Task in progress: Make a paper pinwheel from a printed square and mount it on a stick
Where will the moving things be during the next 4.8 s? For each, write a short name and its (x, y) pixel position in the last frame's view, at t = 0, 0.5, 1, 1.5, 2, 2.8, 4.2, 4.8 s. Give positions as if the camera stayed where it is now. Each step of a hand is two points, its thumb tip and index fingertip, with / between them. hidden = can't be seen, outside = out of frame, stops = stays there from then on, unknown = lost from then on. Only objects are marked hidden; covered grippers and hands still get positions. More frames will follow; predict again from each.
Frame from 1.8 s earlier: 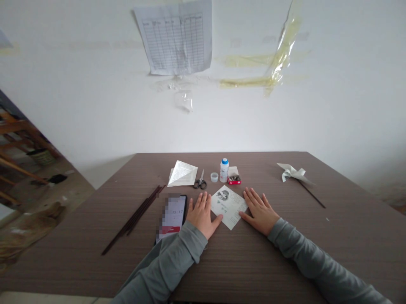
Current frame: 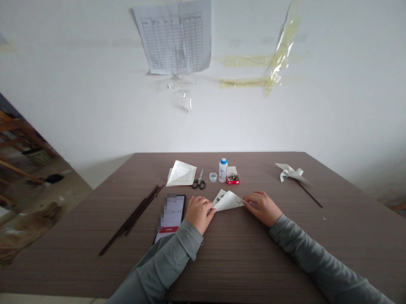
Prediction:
left hand: (211, 209)/(214, 214) (209, 208)/(216, 198) (210, 208)/(218, 205) (210, 207)/(216, 207) (210, 207)/(216, 208) (215, 207)/(225, 199) (219, 207)/(224, 200) (220, 208)/(224, 200)
right hand: (243, 201)/(239, 205) (242, 200)/(237, 197) (240, 201)/(233, 200) (240, 201)/(233, 200) (240, 202)/(232, 200) (238, 203)/(231, 200) (240, 202)/(238, 197) (247, 202)/(241, 194)

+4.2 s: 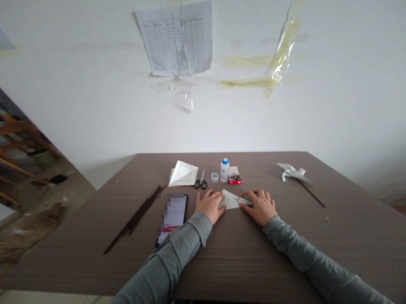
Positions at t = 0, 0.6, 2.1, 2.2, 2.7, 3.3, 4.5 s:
left hand: (222, 207)/(227, 199) (222, 207)/(227, 200) (223, 208)/(227, 200) (223, 208)/(227, 200) (223, 208)/(227, 200) (223, 207)/(228, 202) (210, 210)/(214, 207)
right hand: (242, 202)/(240, 197) (249, 202)/(243, 194) (241, 205)/(239, 192) (244, 205)/(241, 190) (254, 204)/(246, 187) (240, 205)/(233, 199) (238, 206)/(234, 200)

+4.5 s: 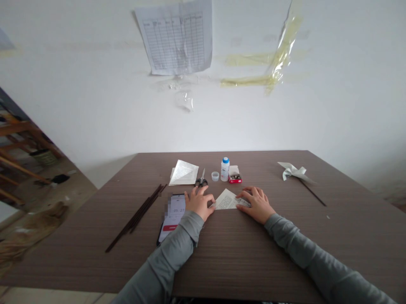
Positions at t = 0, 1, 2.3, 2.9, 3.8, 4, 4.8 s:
printed paper square: (227, 201) (227, 201) (229, 201) (228, 201) (227, 195) stops
left hand: (210, 208)/(214, 206) (207, 204)/(213, 198) (220, 210)/(223, 200) (205, 210)/(210, 202) (219, 205)/(224, 197) (221, 200)/(224, 197) (224, 201)/(223, 195)
right hand: (237, 205)/(234, 198) (238, 205)/(235, 199) (238, 206)/(237, 196) (253, 205)/(247, 197) (247, 200)/(239, 197) (243, 198)/(237, 194) (228, 198)/(233, 193)

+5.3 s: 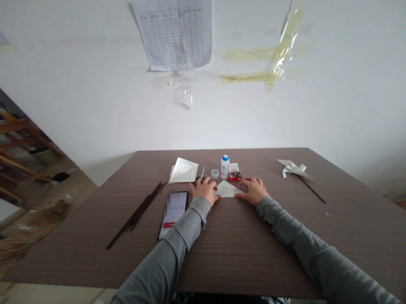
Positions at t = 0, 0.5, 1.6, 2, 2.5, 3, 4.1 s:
left hand: (217, 197)/(217, 193) (206, 197)/(207, 194) (224, 197)/(227, 195) (226, 197)/(225, 194) (220, 199)/(221, 191) (211, 201)/(214, 195) (207, 201)/(215, 193)
right hand: (236, 194)/(235, 189) (246, 194)/(243, 189) (234, 195)/(232, 191) (231, 196)/(232, 190) (238, 195)/(237, 187) (245, 194)/(239, 182) (244, 187)/(238, 183)

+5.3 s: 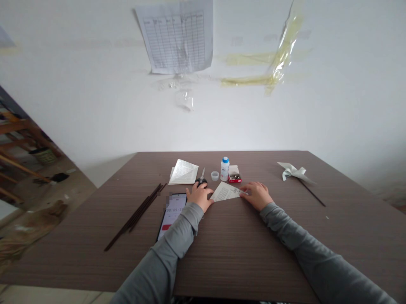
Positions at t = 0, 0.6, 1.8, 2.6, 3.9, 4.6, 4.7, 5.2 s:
printed paper square: (225, 193) (225, 192) (227, 195) (229, 202) (229, 201) (230, 208) stops
left hand: (211, 202)/(216, 196) (211, 202)/(215, 193) (214, 195)/(215, 199) (221, 205)/(227, 200) (217, 205)/(216, 193) (213, 203)/(221, 197) (215, 204)/(223, 196) (217, 207)/(226, 201)
right hand: (242, 193)/(237, 192) (242, 194)/(241, 195) (243, 196)/(241, 200) (239, 201)/(226, 196) (242, 199)/(235, 195) (236, 207)/(232, 210) (237, 208)/(230, 208) (236, 213)/(228, 205)

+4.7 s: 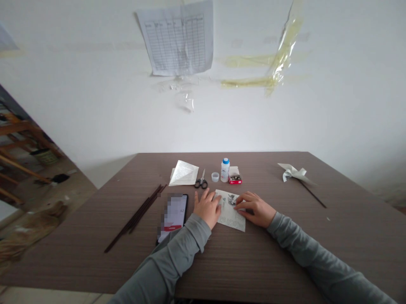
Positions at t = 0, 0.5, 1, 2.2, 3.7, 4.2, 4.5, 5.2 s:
printed paper square: (230, 210) (230, 211) (230, 210) (230, 204) (228, 198) stops
left hand: (215, 206)/(223, 198) (217, 209)/(226, 203) (224, 227)/(225, 207) (223, 212)/(225, 209) (216, 199)/(215, 206) (215, 202)/(214, 205) (219, 202)/(225, 194) (222, 204)/(228, 200)
right hand: (237, 210)/(231, 210) (236, 215)/(229, 207) (239, 223)/(229, 206) (241, 215)/(233, 207) (239, 198)/(237, 199) (239, 200)/(236, 199) stops

